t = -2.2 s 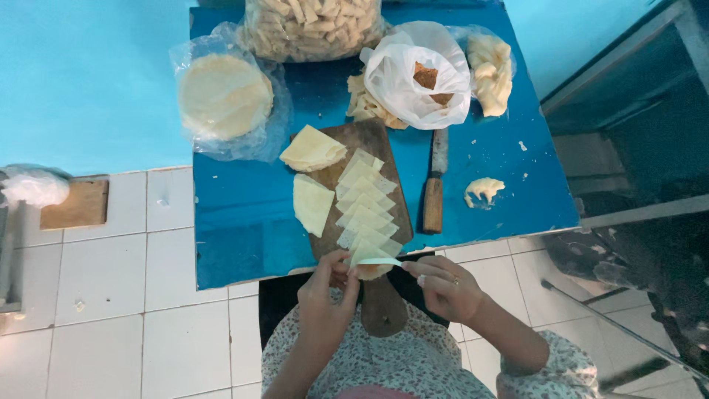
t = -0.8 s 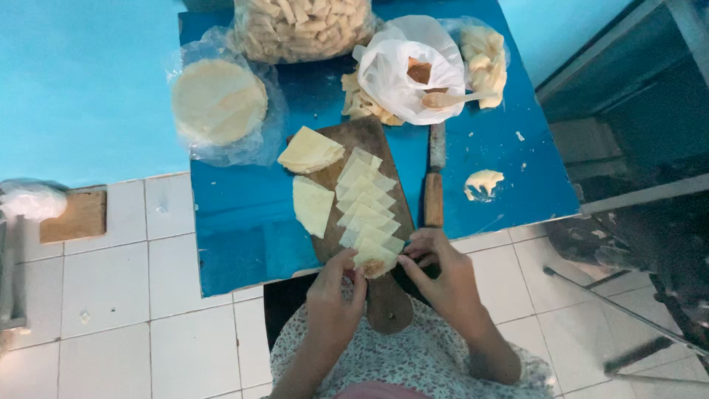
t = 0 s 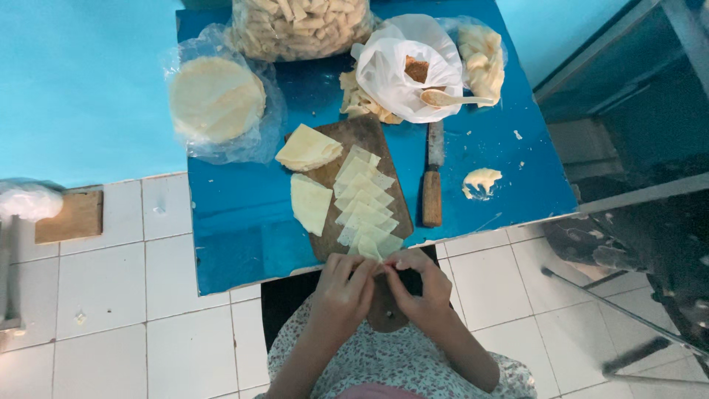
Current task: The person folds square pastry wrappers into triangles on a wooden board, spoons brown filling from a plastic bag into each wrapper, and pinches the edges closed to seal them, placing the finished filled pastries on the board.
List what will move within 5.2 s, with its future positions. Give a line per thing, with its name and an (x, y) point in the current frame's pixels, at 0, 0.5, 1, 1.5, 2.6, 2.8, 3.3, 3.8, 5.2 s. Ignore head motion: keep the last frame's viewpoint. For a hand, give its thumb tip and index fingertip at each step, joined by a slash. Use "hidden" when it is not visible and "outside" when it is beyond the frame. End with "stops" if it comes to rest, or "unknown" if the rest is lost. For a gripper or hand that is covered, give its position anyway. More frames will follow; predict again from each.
thin pastry wrapper: (373, 258) (370, 255) (371, 254) (371, 253) (374, 247) stops
left hand: (369, 280)/(372, 260) (366, 282)/(366, 265) (365, 271)/(367, 261) (368, 272)/(369, 257) (374, 260)/(367, 258) (374, 256)/(366, 257) (376, 262)/(372, 252) (373, 256)/(370, 250) (366, 243)/(366, 235)
right hand: (386, 266)/(404, 260) (387, 276)/(387, 261) (384, 278)/(383, 261) (379, 271)/(384, 261) (390, 266)/(389, 259) (394, 268)/(399, 263) (386, 259)/(392, 241) (384, 252)/(390, 238) (386, 252)/(386, 245)

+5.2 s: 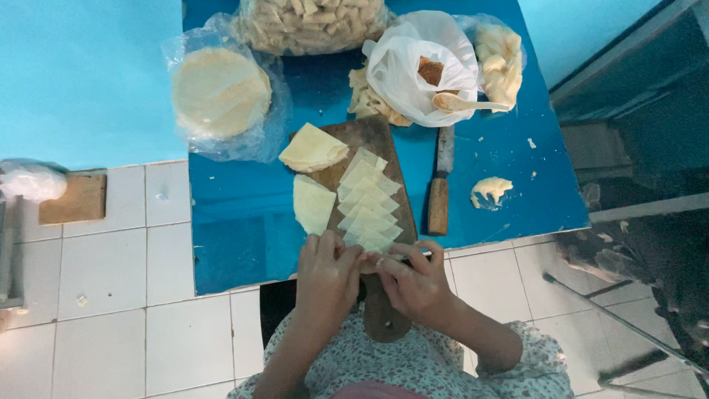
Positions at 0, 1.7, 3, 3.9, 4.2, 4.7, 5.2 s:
small plastic spoon: (464, 104) (464, 104) (472, 129) (489, 98) (463, 81) (459, 81) (469, 83)
left hand: (359, 259)/(359, 251) (327, 245)/(312, 215) (354, 256)/(339, 235) (350, 255)/(336, 233) (347, 258)/(333, 234) (343, 257)/(330, 232) (347, 265)/(330, 238)
right hand: (380, 269)/(380, 263) outside (483, 125)/(496, 72) (520, 104)/(553, 67) (469, 81)/(495, 54) (467, 70)/(487, 52) (504, 56)/(535, 41)

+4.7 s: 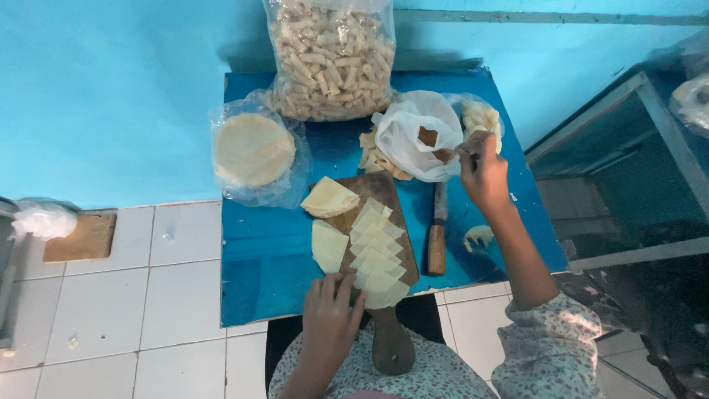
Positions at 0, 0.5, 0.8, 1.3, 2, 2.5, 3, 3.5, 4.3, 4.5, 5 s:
small plastic spoon: (454, 153) (463, 155) (464, 153) (469, 157) (481, 157) (423, 267) (417, 287) (418, 287) (425, 280) (453, 236) (475, 164)
left hand: (363, 296)/(352, 274) (365, 304)/(351, 280) (361, 313)/(358, 290) (373, 312)/(363, 291) (378, 305)/(377, 291) (380, 307)/(372, 280) (385, 310)/(370, 273) (385, 308)/(372, 272) (387, 305)/(376, 271) (386, 310)/(377, 273) (384, 312)/(379, 279)
right hand: (460, 148)/(476, 137) (488, 139)/(511, 129) (474, 140)/(495, 129) (493, 139)/(520, 133) (504, 142)/(529, 134) (448, 253)/(464, 240) (448, 289)/(465, 283) (449, 288)/(467, 284) (456, 273)/(474, 266) (489, 231)/(506, 223) (489, 174)/(511, 150)

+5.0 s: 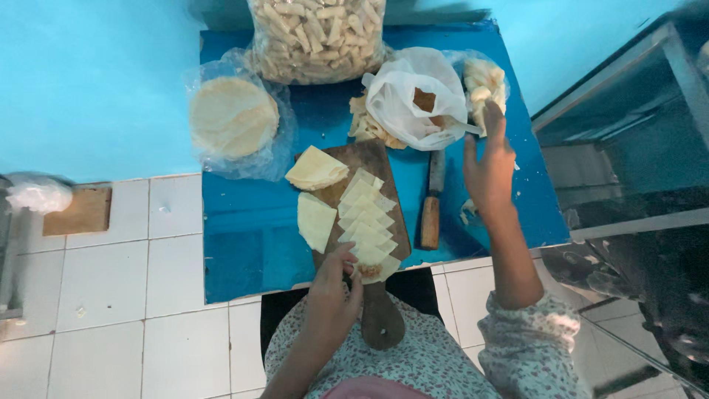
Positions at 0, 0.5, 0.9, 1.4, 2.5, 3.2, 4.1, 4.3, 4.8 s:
left hand: (357, 279)/(351, 247) (361, 276)/(354, 246) (366, 279)/(361, 247) (366, 281)/(363, 262) (361, 272)/(364, 262) (366, 273)/(363, 261) (363, 264)/(361, 259) (363, 260)/(358, 259) (361, 266)/(362, 259)
right hand: (470, 135)/(493, 107) (391, 269)/(408, 250) (384, 276)/(401, 264) (378, 283)/(382, 271) (379, 272)/(383, 252) (377, 273)/(377, 256) (380, 263)/(379, 252) (385, 263)/(373, 258) (377, 262)/(375, 254)

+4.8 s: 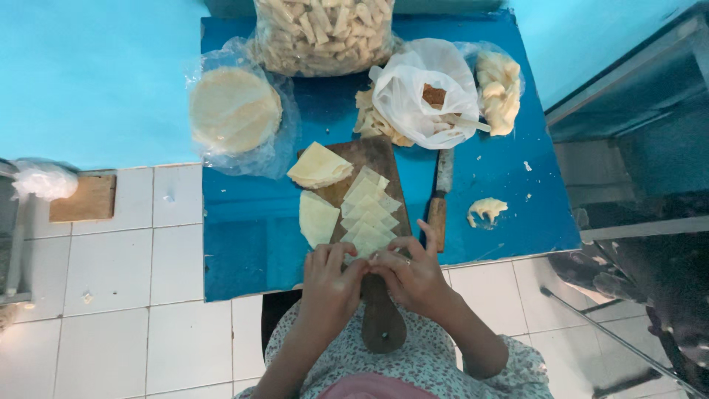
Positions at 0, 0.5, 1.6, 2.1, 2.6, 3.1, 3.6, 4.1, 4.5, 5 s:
small plastic spoon: (465, 122) (465, 122) (465, 122) (465, 122) (464, 123) (451, 114) (471, 118) (455, 162) (403, 244) (398, 250)
thin pastry wrapper: (369, 246) (369, 246) (369, 246) (369, 246) (369, 246) (369, 246) (369, 246) (369, 246) (369, 246) (381, 266)
left hand: (361, 273)/(363, 266) (356, 270)/(361, 257) (357, 266)/(362, 240) (353, 205)/(353, 190) outside (341, 260)/(339, 236) (359, 275)/(346, 252) (356, 275)/(343, 262) (361, 273)/(355, 265) (361, 267)/(351, 253)
right hand: (378, 268)/(376, 261) (380, 266)/(378, 263) (381, 252)/(393, 220) (439, 223)/(448, 198) (471, 132)/(489, 109) (461, 111)/(459, 91) (495, 112)/(500, 95) (495, 163)/(497, 147) (438, 239)/(439, 227) (433, 249)/(430, 243)

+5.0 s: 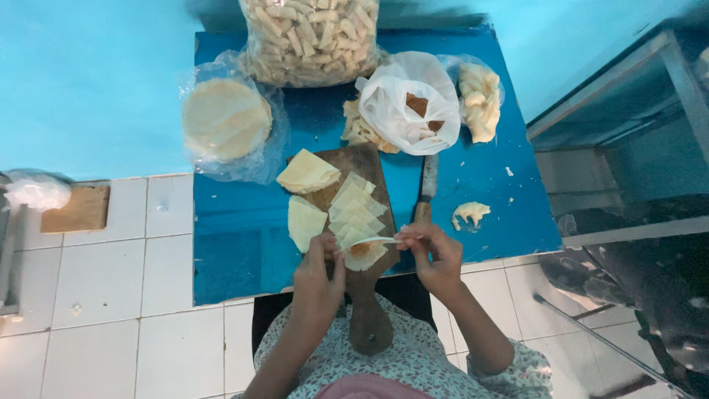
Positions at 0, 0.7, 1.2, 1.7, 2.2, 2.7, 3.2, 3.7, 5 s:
small plastic spoon: (379, 241) (378, 246) (378, 248) (382, 246) (386, 242) (380, 249) (378, 252) (460, 149) (439, 136)
left hand: (341, 253)/(332, 240) (346, 257)/(335, 243) (348, 260)/(337, 242) (349, 260)/(338, 244) (349, 260)/(339, 244) (346, 259)/(337, 243) (346, 260)/(337, 243) (358, 264)/(352, 247) (349, 264)/(345, 246)
right hand: (409, 237)/(406, 230) (410, 246)/(407, 242) (413, 248)/(410, 249) (419, 248)/(416, 246) (422, 247)/(420, 242) (416, 256)/(408, 254) (414, 261)/(410, 258) (489, 155)/(503, 140) (378, 255)/(381, 226)

